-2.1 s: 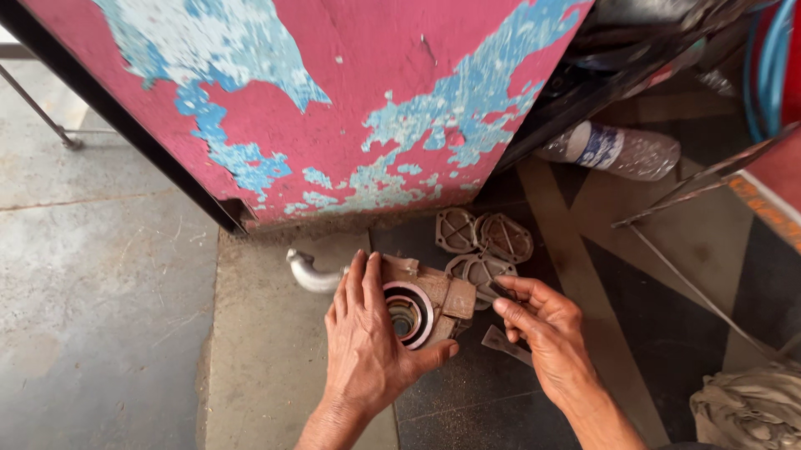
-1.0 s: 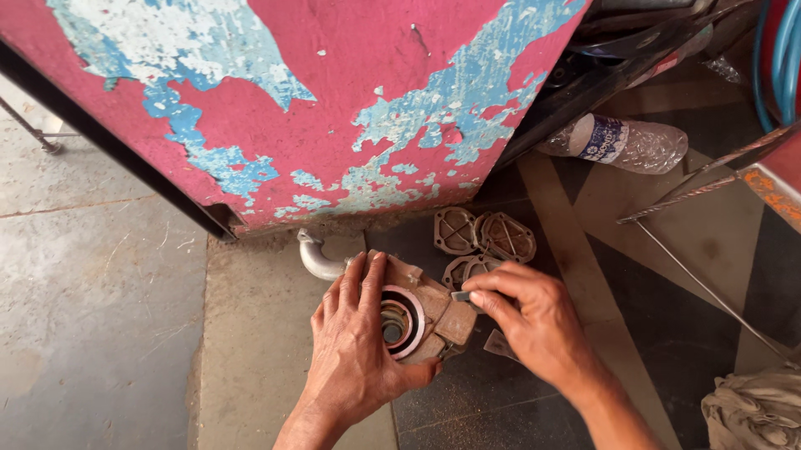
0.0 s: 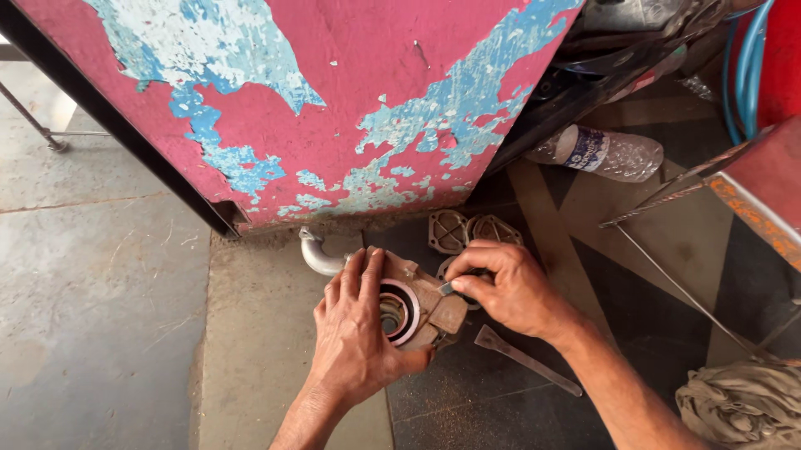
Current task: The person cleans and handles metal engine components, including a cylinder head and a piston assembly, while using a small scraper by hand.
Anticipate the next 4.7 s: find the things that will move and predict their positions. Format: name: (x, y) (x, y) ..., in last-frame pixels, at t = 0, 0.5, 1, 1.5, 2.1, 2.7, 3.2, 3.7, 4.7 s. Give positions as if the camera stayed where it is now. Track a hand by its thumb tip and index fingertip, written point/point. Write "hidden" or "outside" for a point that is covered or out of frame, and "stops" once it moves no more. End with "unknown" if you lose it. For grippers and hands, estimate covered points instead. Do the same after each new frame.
small flat scraper blade: (448, 288) (453, 286) (458, 297) (460, 296) (440, 286) (436, 284) (443, 297) (449, 302) (435, 297)
left hand: (423, 354)/(373, 244) (421, 361)/(375, 246) (420, 362)/(375, 244) (420, 363)/(369, 247) (418, 362)/(365, 252) (417, 360)/(365, 254) (413, 371)/(372, 255) (422, 369)/(354, 258) (417, 370)/(364, 257)
right hand: (455, 285)/(452, 283) (465, 286)/(461, 279) (469, 303)/(466, 298) (456, 304)/(452, 286) (450, 297)/(439, 281) (449, 292)/(436, 277) (457, 302)/(444, 289) (458, 304)/(449, 291) (443, 304)/(436, 293)

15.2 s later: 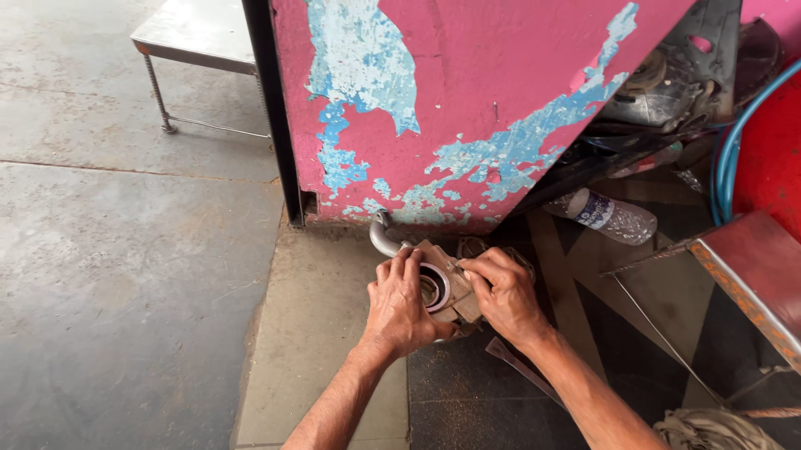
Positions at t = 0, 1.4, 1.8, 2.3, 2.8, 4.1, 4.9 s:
small flat scraper blade: (459, 267) (487, 282) (465, 290) (465, 295) (453, 285) stops
left hand: (453, 336)/(414, 248) (460, 330)/(403, 251) (463, 335)/(395, 261) stops
right hand: (471, 273)/(462, 262) (491, 287)/(486, 275) (467, 292)/(465, 281) (467, 294)/(467, 289) (460, 289)/(458, 286) (459, 286)/(460, 280) (452, 287)/(453, 284)

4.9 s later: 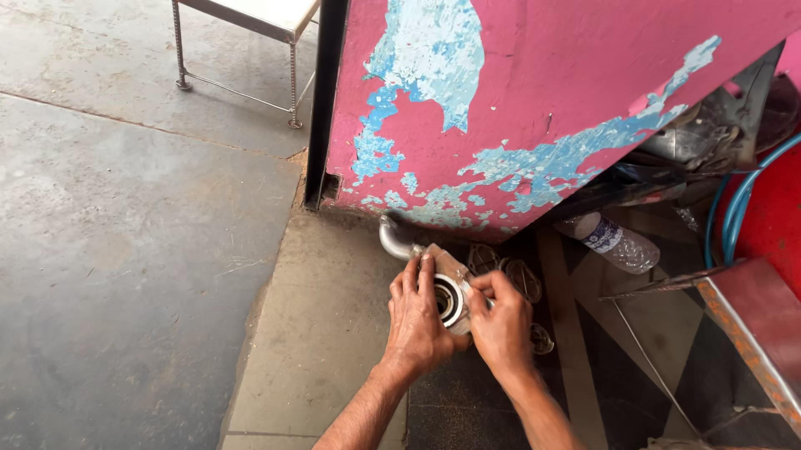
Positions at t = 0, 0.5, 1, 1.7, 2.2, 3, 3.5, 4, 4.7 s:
metal cylinder head with curved intake pipe: (447, 291) (449, 303) (461, 302) (460, 302) (452, 298) (447, 294) (448, 285) stops
small flat scraper blade: (468, 288) (488, 295) (485, 255) (488, 323) (468, 322) (457, 302) (461, 295) (454, 284) (453, 284)
left hand: (461, 344)/(423, 254) (474, 351)/(419, 262) (439, 353)/(419, 285) (460, 355)/(433, 350) (462, 352)/(430, 354) (462, 354)/(424, 348) (462, 342)/(419, 330) (462, 339)/(428, 337) (465, 337)/(421, 332)
right hand: (471, 291)/(472, 288) (494, 299)/(489, 291) (493, 262)/(487, 256) (485, 336)/(483, 314) (473, 328)/(470, 314) (463, 312)/(459, 298) (465, 302)/(460, 286) (460, 289)/(455, 276) (457, 293)/(455, 279)

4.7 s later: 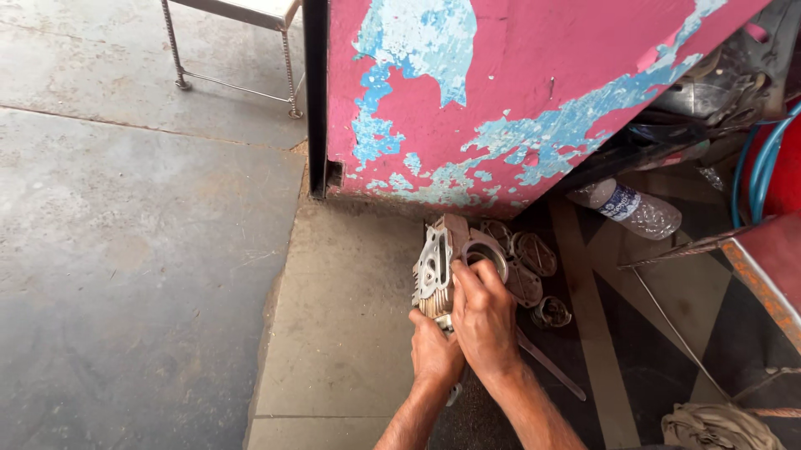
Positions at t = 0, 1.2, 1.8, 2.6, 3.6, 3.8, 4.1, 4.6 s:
small flat scraper blade: (454, 269) (466, 247) (454, 255) (452, 258) (455, 251) (456, 249) (457, 242) (454, 252)
right hand: (459, 278)/(456, 264) (473, 248)/(469, 244) (458, 255)/(452, 252) (459, 259)/(453, 255) (464, 253)/(456, 251) (467, 249)/(459, 247) (468, 245)/(462, 240) (464, 254)/(458, 251)

